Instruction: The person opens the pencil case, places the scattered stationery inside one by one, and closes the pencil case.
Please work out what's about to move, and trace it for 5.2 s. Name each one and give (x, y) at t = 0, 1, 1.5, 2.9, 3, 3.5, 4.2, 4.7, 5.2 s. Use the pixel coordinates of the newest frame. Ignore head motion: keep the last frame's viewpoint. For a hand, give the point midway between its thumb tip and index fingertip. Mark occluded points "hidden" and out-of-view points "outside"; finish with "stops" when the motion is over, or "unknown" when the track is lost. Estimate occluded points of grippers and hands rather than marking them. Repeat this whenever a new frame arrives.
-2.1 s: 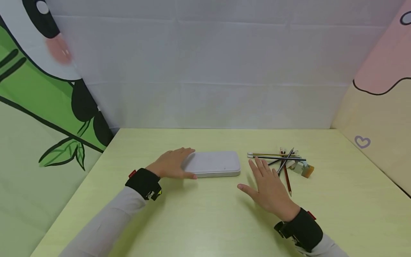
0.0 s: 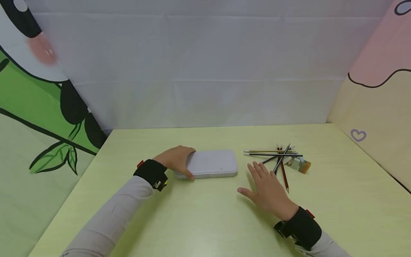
white plastic pencil case: (207, 163) (216, 150) (221, 149) (228, 154) (228, 153) (228, 152) (229, 151) (231, 155) (233, 161)
left hand: (189, 165) (198, 158) (205, 160) (212, 165) (212, 165) (212, 164) (212, 164) (214, 166) (216, 171)
right hand: (237, 177) (242, 156) (237, 142) (237, 129) (239, 127) (241, 123) (233, 125) stops

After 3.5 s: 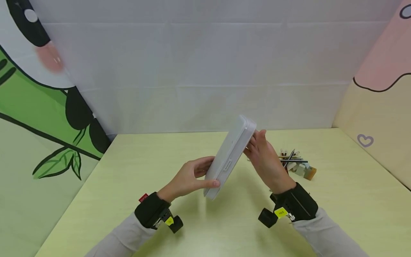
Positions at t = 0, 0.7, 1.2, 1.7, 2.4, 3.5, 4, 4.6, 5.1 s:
white plastic pencil case: (231, 157) (231, 157) (234, 160) (236, 166) (236, 167) (234, 165) (232, 164) stops
left hand: (215, 169) (215, 169) (217, 172) (219, 176) (218, 176) (210, 172) (204, 171) (197, 167) (194, 163)
right hand: (243, 128) (235, 131) (235, 131) (236, 132) (239, 131) unknown

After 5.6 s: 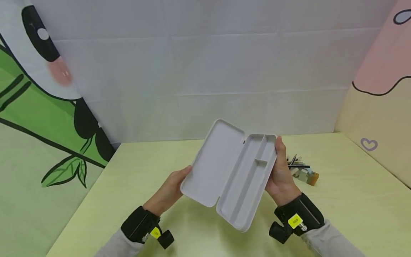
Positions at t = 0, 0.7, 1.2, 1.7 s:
white plastic pencil case: (232, 173) (236, 162) (236, 162) hidden
left hand: (193, 168) (197, 171) (199, 174) unknown
right hand: (259, 138) (267, 135) (269, 135) unknown

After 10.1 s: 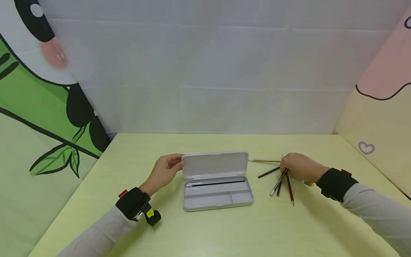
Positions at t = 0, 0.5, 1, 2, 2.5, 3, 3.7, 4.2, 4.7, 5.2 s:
black and silver striped pencil: (283, 175) (282, 175) (270, 169) (220, 183) (215, 185) stops
right hand: (280, 173) (278, 173) (263, 169) (218, 181) (211, 184) (209, 186) (214, 184) (237, 179) (259, 168) (271, 164)

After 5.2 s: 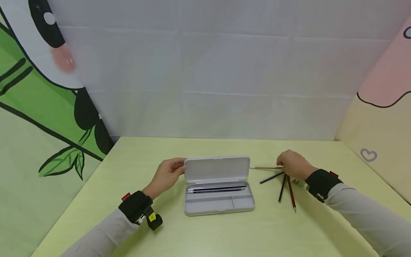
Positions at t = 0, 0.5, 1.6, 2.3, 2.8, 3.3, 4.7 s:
yellow pencil: (277, 168) (276, 168) (270, 151) (245, 159) (228, 171) (220, 186) (217, 194)
right hand: (273, 169) (272, 169) (266, 154) (243, 160) (227, 172) (218, 184) (214, 191)

